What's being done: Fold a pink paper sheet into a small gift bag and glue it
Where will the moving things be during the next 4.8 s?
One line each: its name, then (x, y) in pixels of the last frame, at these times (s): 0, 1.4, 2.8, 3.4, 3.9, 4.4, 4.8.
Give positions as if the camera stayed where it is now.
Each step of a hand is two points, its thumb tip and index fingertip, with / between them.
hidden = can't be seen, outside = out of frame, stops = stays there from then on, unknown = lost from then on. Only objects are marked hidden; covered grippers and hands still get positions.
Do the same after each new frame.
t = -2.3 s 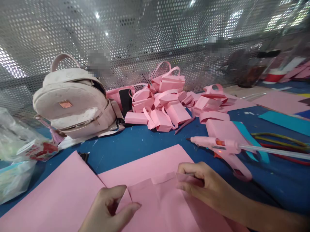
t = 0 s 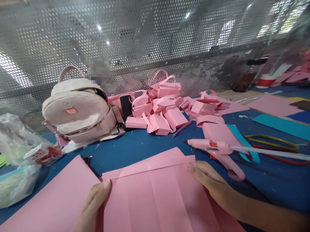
creased pink paper sheet: (155, 198) (178, 217) (170, 224) (166, 218) (174, 226) outside outside
left hand: (111, 176)/(118, 181) (159, 220)/(176, 214) outside/(160, 198) outside/(166, 201) outside/(165, 204) outside outside
right hand: (183, 163)/(183, 175) (170, 192)/(170, 194) (171, 210)/(165, 206) (176, 202)/(171, 206) unknown

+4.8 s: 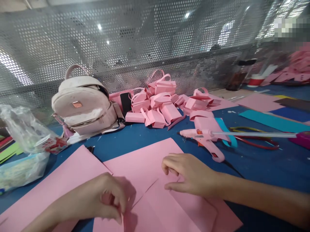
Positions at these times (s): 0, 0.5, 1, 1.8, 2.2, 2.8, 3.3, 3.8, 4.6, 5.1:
creased pink paper sheet: (157, 209) (153, 200) (155, 193) (152, 187) (152, 182) (149, 180) (150, 181) (146, 180) stops
left hand: (130, 224)/(123, 227) (129, 193)/(125, 183) (133, 179)/(128, 188) (127, 165)/(110, 181) (123, 159)/(113, 178) (124, 162)/(125, 151) (119, 156)/(123, 153) (116, 156)/(121, 150) (118, 153)/(116, 168) (118, 154)/(116, 166)
right hand: (166, 188)/(169, 175) (165, 174)/(161, 165) (163, 161)/(169, 162) (163, 161)/(181, 167) (166, 150)/(179, 161) (167, 153)/(166, 158) (172, 149)/(178, 159) (172, 150)/(161, 147) (169, 145)/(178, 157) (170, 144)/(180, 156)

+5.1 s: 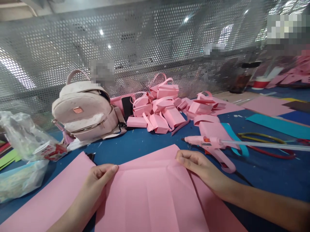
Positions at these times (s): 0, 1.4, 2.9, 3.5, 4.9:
creased pink paper sheet: (149, 198) (149, 201) outside outside outside
left hand: (119, 165)/(116, 178) (123, 165)/(127, 165) (126, 193)/(132, 165) (148, 172)/(154, 174) (124, 193)/(135, 180)
right hand: (175, 155)/(187, 168) (171, 168)/(169, 176) (156, 184)/(164, 191) (160, 182)/(173, 191) (166, 178)/(169, 186)

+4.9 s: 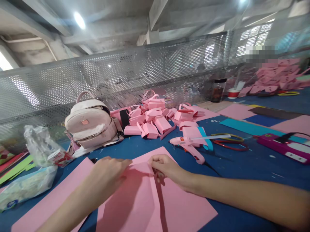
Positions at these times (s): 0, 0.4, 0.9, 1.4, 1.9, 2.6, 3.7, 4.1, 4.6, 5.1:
creased pink paper sheet: (136, 200) (134, 203) (136, 203) (139, 203) (137, 200) (144, 202) stops
left hand: (121, 175)/(129, 168) (145, 174)/(143, 172) (145, 177)/(132, 177) (147, 194)/(146, 164) (138, 164)/(142, 167) (133, 165)/(125, 176) (133, 172)/(135, 169) (134, 174)/(134, 169) (130, 168)/(121, 181) (130, 168)/(117, 181)
right hand: (150, 165)/(152, 170) (149, 171)/(151, 175) (149, 171)/(151, 174) (146, 162)/(151, 166) (146, 168)/(145, 163) (149, 158)/(151, 155) (146, 166)/(148, 156) stops

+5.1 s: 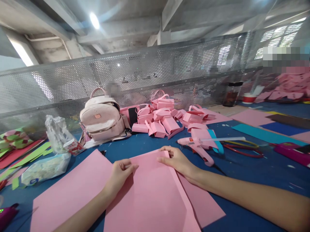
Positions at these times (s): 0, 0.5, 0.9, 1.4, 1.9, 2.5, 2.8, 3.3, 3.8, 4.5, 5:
creased pink paper sheet: (153, 193) (153, 194) (152, 193) (146, 193) (147, 193) (146, 194) (149, 195) (146, 194) (145, 193) stops
left hand: (140, 162)/(127, 172) (142, 164)/(127, 171) (140, 162)/(126, 172) (133, 160)/(124, 171) (132, 160)/(123, 171) (134, 162)/(124, 172) (137, 165)/(127, 175) (134, 162)/(125, 172) (133, 162)/(123, 171) (131, 159)/(124, 168) (132, 158)/(120, 167)
right hand: (156, 160)/(158, 153) (156, 160)/(158, 153) (156, 159)/(160, 155) (158, 152)/(162, 155) (157, 156)/(166, 161) (157, 154)/(165, 161) (155, 161)/(169, 163) (158, 153)/(161, 158) (160, 152)/(162, 156) (156, 157)/(166, 162) (155, 157)/(167, 162)

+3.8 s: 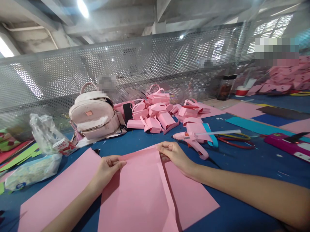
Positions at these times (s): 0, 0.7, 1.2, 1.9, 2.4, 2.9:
right hand: (154, 148)/(157, 152) (150, 153)/(161, 158) (150, 153)/(162, 158) (153, 149)/(168, 157) (153, 148)/(165, 161) (153, 148)/(164, 162)

